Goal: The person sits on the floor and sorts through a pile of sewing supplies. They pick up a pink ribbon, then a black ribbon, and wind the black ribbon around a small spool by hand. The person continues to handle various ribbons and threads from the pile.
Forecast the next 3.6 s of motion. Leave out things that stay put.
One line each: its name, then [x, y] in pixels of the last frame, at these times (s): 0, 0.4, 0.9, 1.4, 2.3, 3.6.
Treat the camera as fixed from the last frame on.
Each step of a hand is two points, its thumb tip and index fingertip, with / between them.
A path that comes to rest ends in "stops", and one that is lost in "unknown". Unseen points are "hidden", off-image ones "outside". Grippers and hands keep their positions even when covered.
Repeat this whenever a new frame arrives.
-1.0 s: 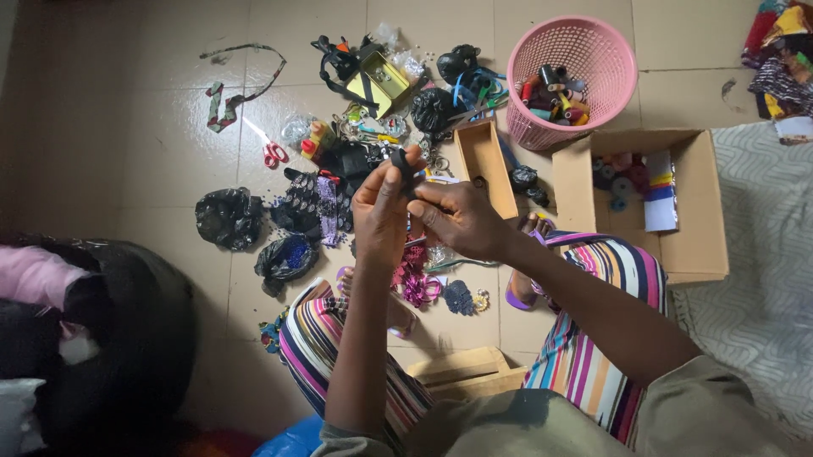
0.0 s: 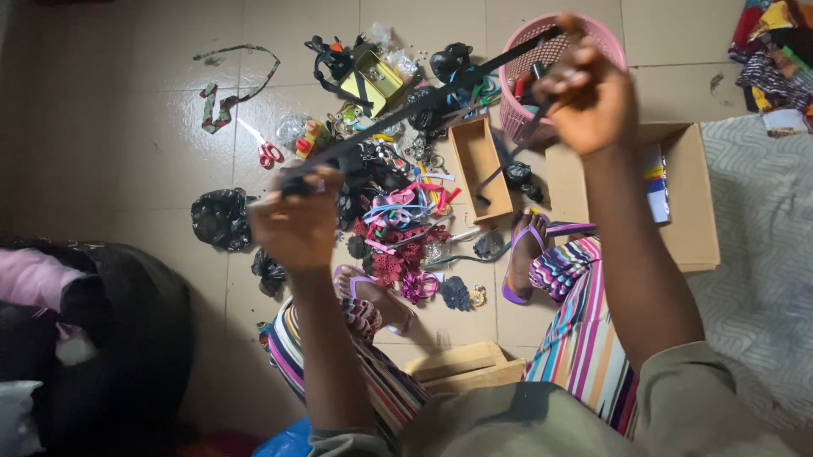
black ribbon roll: [295, 187] [203, 206] [402, 172] [342, 158] [416, 186] [398, 178]
left hand: [271, 198]/[294, 180] [189, 220]/[207, 202] [404, 173]/[404, 161] [342, 168]/[346, 162] [422, 193]/[426, 188] [392, 182]/[407, 163]
right hand: [591, 43]/[573, 29] [608, 50]/[585, 58] [431, 217]/[418, 219] [492, 126]/[481, 130] [426, 189]/[414, 176] [425, 190]/[419, 174]

